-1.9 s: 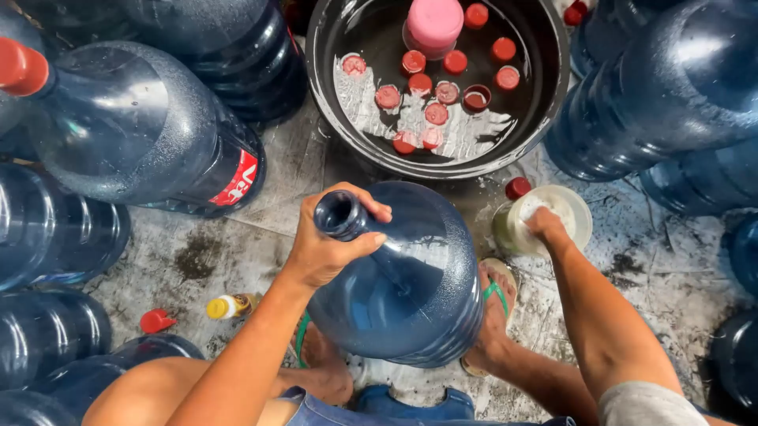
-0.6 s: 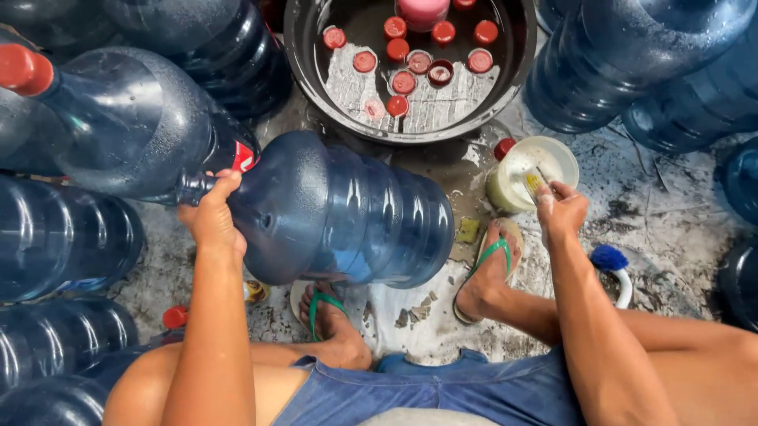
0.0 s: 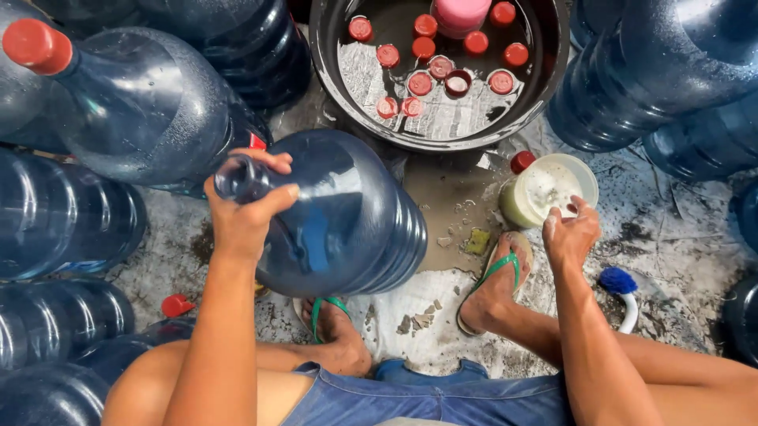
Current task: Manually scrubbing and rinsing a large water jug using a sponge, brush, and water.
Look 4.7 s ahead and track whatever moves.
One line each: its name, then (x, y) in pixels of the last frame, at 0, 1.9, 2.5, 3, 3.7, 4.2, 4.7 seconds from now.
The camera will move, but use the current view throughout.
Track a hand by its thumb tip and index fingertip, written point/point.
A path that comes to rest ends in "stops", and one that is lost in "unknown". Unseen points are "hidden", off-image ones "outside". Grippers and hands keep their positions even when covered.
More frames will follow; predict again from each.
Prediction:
large blue uncapped water jug: (329, 215) (334, 222) (332, 214) (361, 240) (360, 227) (357, 230) (350, 230)
small dark scrub brush: (567, 212) hidden (571, 187) (550, 181) (409, 257) (372, 284) (417, 226)
left hand: (303, 190)/(274, 170) (350, 208)/(334, 187) (351, 189)/(326, 172) (295, 165)/(268, 160) (278, 165)/(238, 164) (276, 167)/(229, 168) (276, 172)/(235, 170)
right hand: (555, 211)/(572, 201) (526, 203)/(537, 208) (554, 179)/(572, 175) (552, 184)/(559, 173) (412, 276)/(399, 258) (386, 295)/(361, 286) (415, 258)/(395, 239)

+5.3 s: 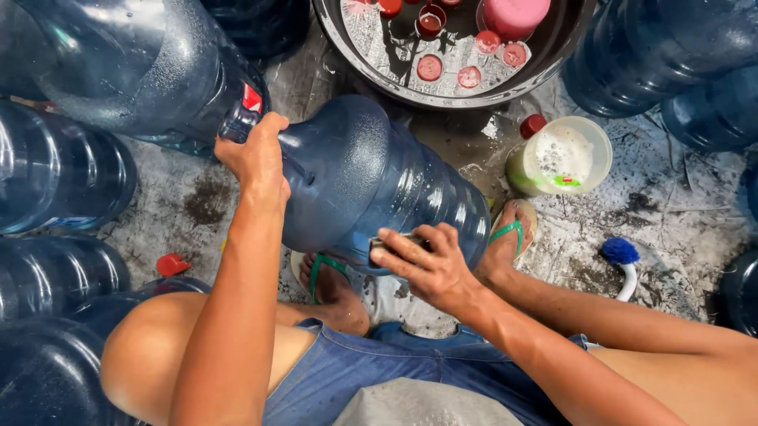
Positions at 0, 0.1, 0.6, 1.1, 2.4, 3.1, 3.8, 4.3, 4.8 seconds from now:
small dark scrub brush: (393, 247) (410, 202) (441, 183) (429, 186) (436, 171) (378, 250) (432, 246) (410, 260) (436, 244)
left hand: (284, 114)/(245, 112) (286, 117)/(247, 112) (294, 138)/(267, 113) (292, 112)/(261, 105) (301, 128)/(275, 116) (291, 117)/(253, 114) (286, 115)/(243, 119) (284, 115)/(237, 123) (292, 144)/(263, 129)
right hand: (405, 246)/(374, 239) (416, 219)/(396, 204) (435, 210)/(427, 185) (424, 211)/(412, 187) (434, 204)/(416, 180) (394, 263)/(361, 243) (440, 261)/(423, 237) (407, 268)/(399, 259) (445, 254)/(428, 230)

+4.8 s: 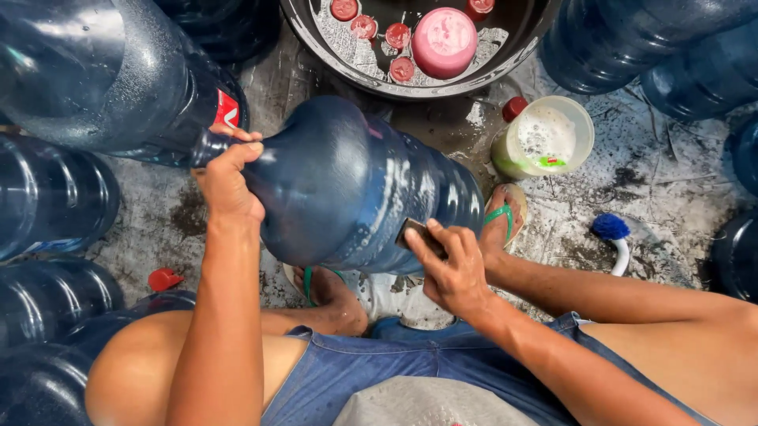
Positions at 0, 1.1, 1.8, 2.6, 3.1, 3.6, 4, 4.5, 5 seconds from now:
large blue uncapped water jug: (358, 187) (354, 192) (355, 201) (342, 197) (353, 202) (352, 201) (355, 204) (360, 199) (360, 194)
small dark scrub brush: (419, 237) (435, 165) (424, 186) (412, 184) (395, 251) (406, 216) (420, 212) (398, 260) (416, 236)
left hand: (263, 148)/(231, 136) (273, 129)/(249, 132) (279, 147)/(258, 139) (267, 163)/(243, 138) (269, 167)/(252, 144) (283, 168)/(256, 148) (283, 168)/(257, 147) (276, 164)/(251, 145) (280, 161)/(254, 142)
right hand: (429, 246)/(409, 224) (436, 186)/(435, 156) (411, 211)/(418, 171) (416, 213)/(412, 179) (404, 264)/(390, 234) (401, 232)/(406, 192) (409, 237)/(411, 190) (410, 267)/(395, 236) (435, 246)/(412, 221)

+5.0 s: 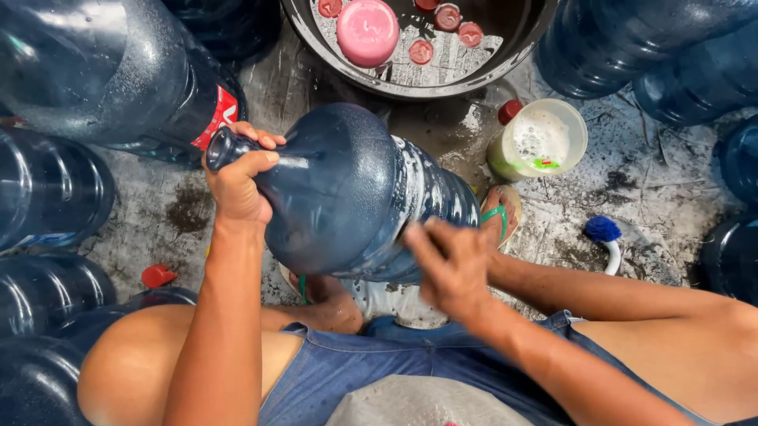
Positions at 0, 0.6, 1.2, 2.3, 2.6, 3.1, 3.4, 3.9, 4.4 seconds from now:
large blue uncapped water jug: (358, 194) (350, 199) (335, 196) (348, 190) (353, 188) (359, 196) (359, 201) (351, 198) (361, 188)
small dark scrub brush: (413, 237) (531, 138) (423, 186) (431, 166) (418, 146) (415, 139) (414, 143) (426, 179) (431, 226)
left hand: (277, 159)/(251, 140) (283, 137)/(253, 114) (273, 139)/(252, 133) (290, 170)/(260, 156) (293, 173)/(264, 157) (301, 177)/(276, 164) (301, 183)/(278, 168) (300, 169)/(277, 160) (288, 174)/(270, 154)
right hand: (432, 247)/(410, 221) (537, 130)/(534, 135) (419, 205)/(425, 176) (429, 186)/(438, 150) (423, 170)/(424, 132) (425, 165)/(421, 132) (425, 168)/(418, 136) (427, 206)/(434, 163) (419, 243)/(443, 207)

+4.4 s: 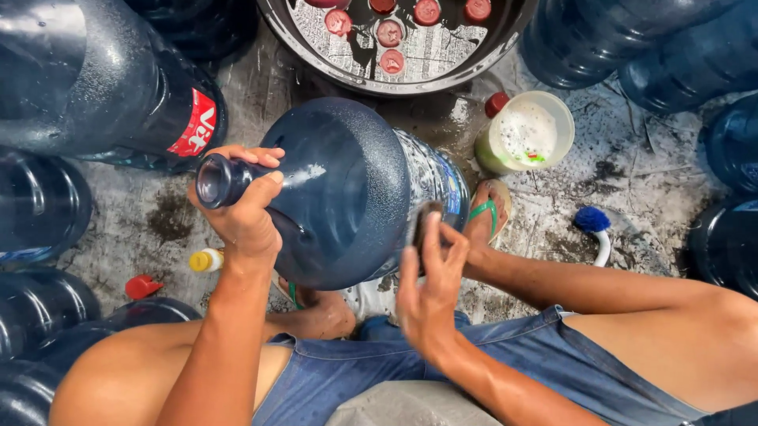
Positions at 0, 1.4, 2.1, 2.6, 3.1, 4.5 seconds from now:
large blue uncapped water jug: (349, 194) (347, 187) (314, 183) (320, 185) (325, 180) (319, 197)
small dark scrub brush: (424, 231) (540, 127) (421, 186) (400, 230) (348, 267) (405, 205)
left hand: (272, 182)/(252, 162) (266, 183)/(239, 153) (226, 105)/(169, 122) (229, 98)/(172, 117) (216, 102)/(182, 113) (234, 165)/(205, 148)
right hand: (412, 248)/(435, 211) (535, 146)/(535, 134) (443, 206)/(428, 175) (423, 239)/(401, 222) (362, 273)/(335, 270) (428, 234)/(404, 208)

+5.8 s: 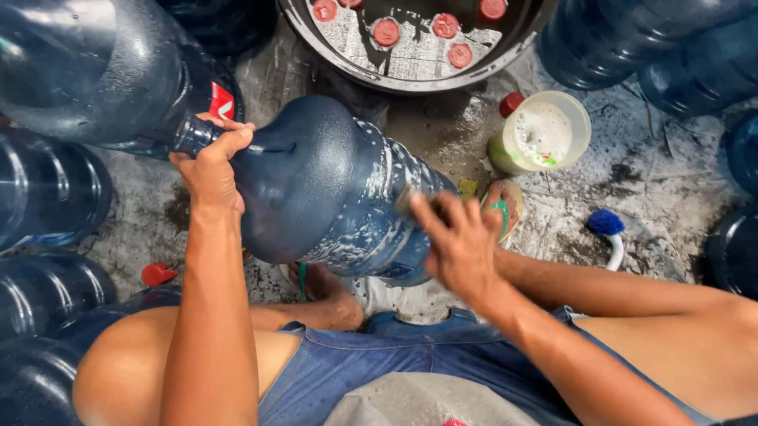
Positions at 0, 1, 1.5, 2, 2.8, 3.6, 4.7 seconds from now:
large blue uncapped water jug: (334, 189) (342, 188) (349, 185) (360, 183) (344, 187) (350, 193) (358, 187)
small dark scrub brush: (411, 201) (408, 152) (377, 245) (377, 253) (400, 188) (389, 239) (437, 149)
left hand: (254, 133)/(223, 124) (271, 124)/(237, 113) (269, 120)/(244, 117) (265, 127)/(239, 113) (273, 140)/(240, 125) (284, 147)/(250, 124) (302, 162)/(261, 139)
right hand: (435, 233)/(410, 200) (424, 193)/(408, 160) (409, 248)/(370, 235) (365, 265)/(389, 217) (416, 228)/(399, 193) (415, 245)/(391, 223) (435, 183)/(438, 140)

